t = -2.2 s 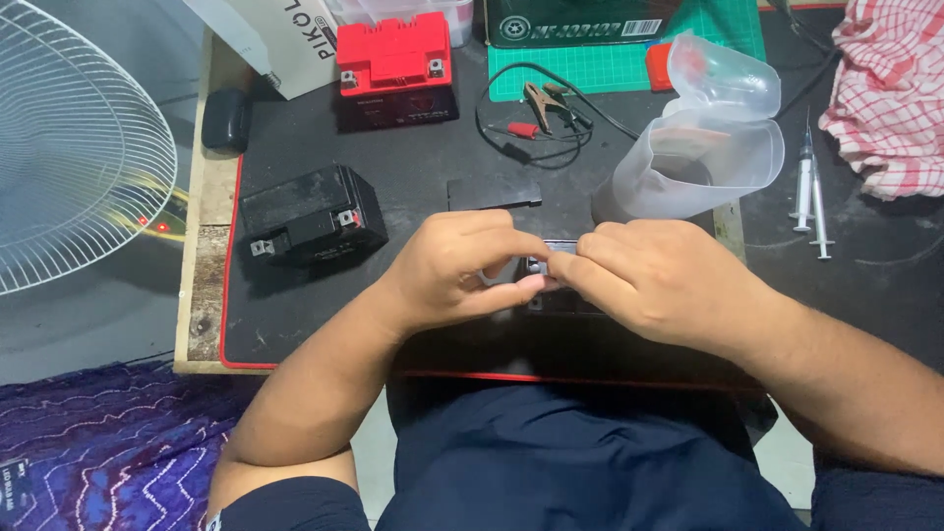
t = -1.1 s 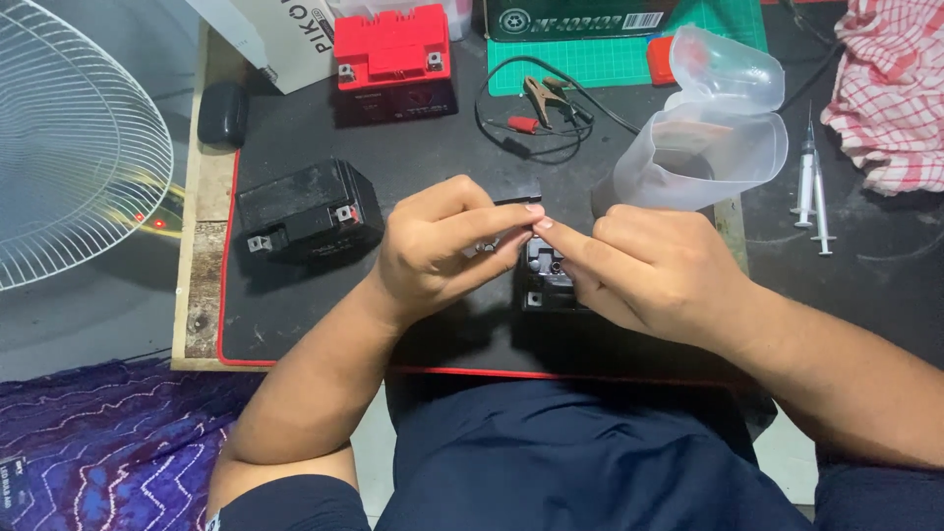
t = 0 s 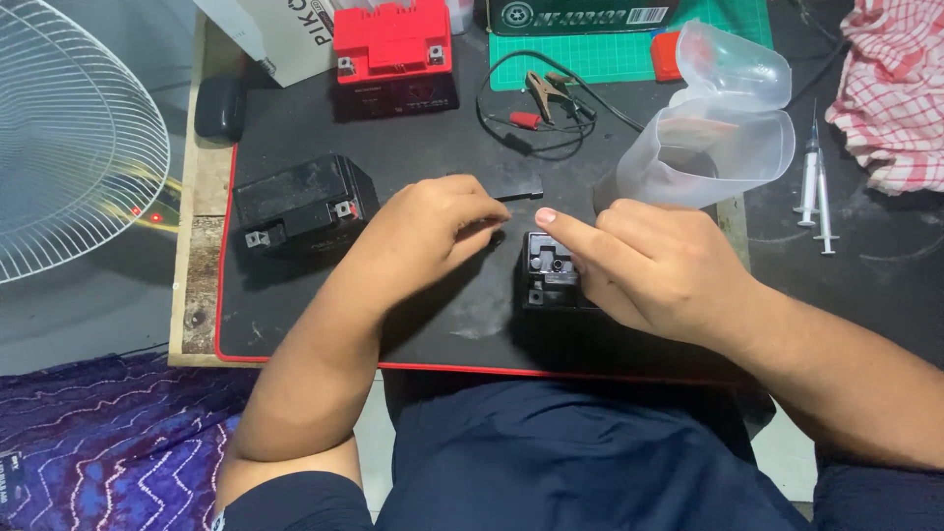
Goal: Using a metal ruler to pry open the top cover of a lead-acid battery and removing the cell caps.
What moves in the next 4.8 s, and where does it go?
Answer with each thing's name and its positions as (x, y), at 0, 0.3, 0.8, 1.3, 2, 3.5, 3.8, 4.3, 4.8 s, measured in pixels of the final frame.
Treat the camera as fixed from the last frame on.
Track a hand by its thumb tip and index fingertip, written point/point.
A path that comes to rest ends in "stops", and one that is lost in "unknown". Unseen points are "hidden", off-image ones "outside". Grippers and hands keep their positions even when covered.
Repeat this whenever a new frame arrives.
small grey rubber cell cap: (511, 224) (502, 225) (490, 226) stops
left hand: (493, 228)/(505, 221) (484, 227)/(491, 227) (476, 226)/(485, 223) (471, 227)/(489, 223) (470, 229)/(495, 226) (492, 194)/(521, 177) (492, 202)/(526, 180) (493, 211)/(528, 187) (497, 212)/(531, 191)
right hand: (593, 238)/(549, 216) (582, 244)/(548, 217) (579, 250)/(549, 219) (581, 247)/(548, 220) (588, 243)/(545, 220) (552, 244)/(547, 252) (556, 242)/(551, 251) (566, 248)/(550, 252) (563, 240)/(548, 250)

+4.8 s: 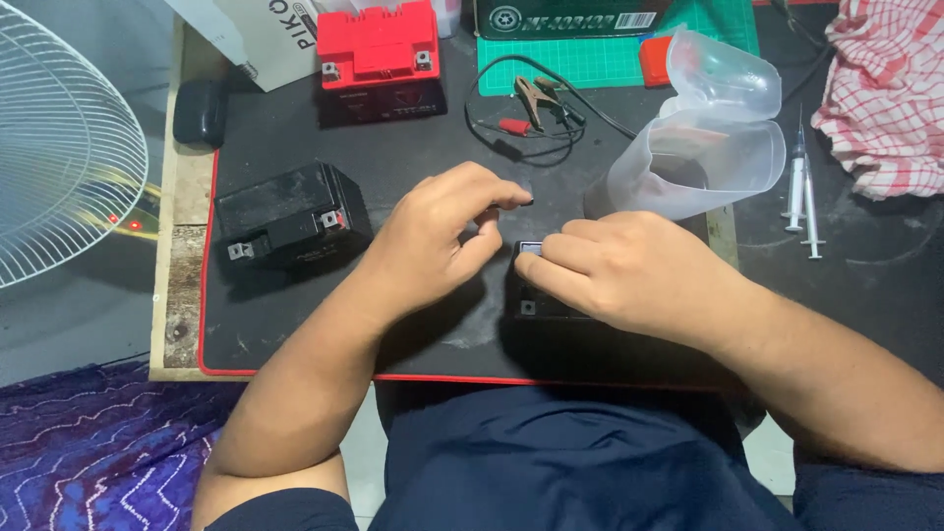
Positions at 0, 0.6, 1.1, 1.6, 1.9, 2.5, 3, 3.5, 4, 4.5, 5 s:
small grey rubber cell cap: hidden (533, 264) (528, 257) (471, 240) (479, 245) (479, 245) (479, 245) (479, 245) (479, 245) hidden hidden
left hand: (490, 222)/(525, 201) (533, 269)/(542, 243) (518, 265)/(532, 239) (454, 244)/(476, 223) (452, 243)/(469, 229) (459, 241)/(478, 215) (453, 242)/(483, 213) (463, 239)/(485, 221) (457, 238)/(489, 218) (473, 214)/(489, 223) (479, 259)/(488, 270)
right hand: (557, 250)/(543, 261) (566, 248)/(551, 250) (563, 262)/(549, 254) (581, 259)/(563, 253) (580, 262)/(560, 258) (592, 275)/(564, 265) (746, 354)/(672, 283) (857, 358)/(844, 278) (855, 337)/(834, 287) (829, 256)/(870, 276) (780, 252)/(781, 235)

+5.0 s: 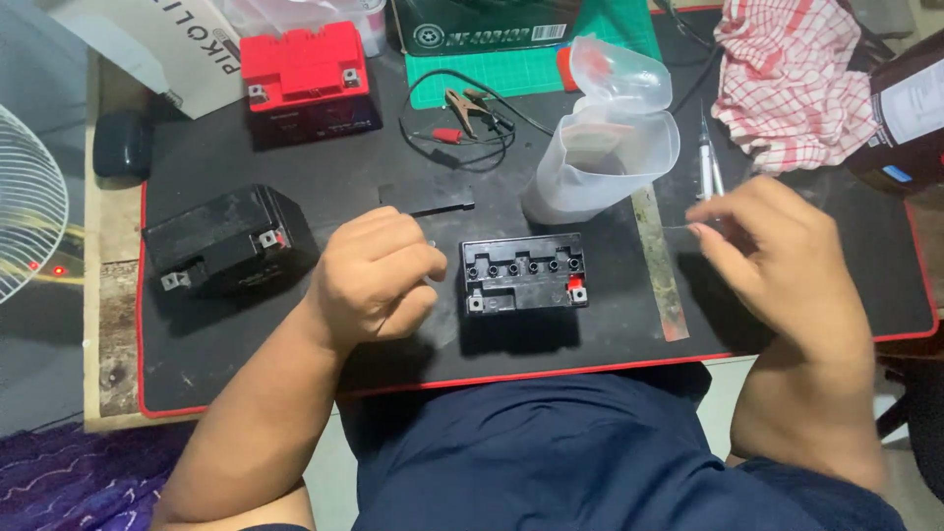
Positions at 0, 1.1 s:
left hand: (420, 263)/(431, 273) (504, 331)/(504, 236)
right hand: (697, 230)/(696, 214) (703, 211)/(699, 178)

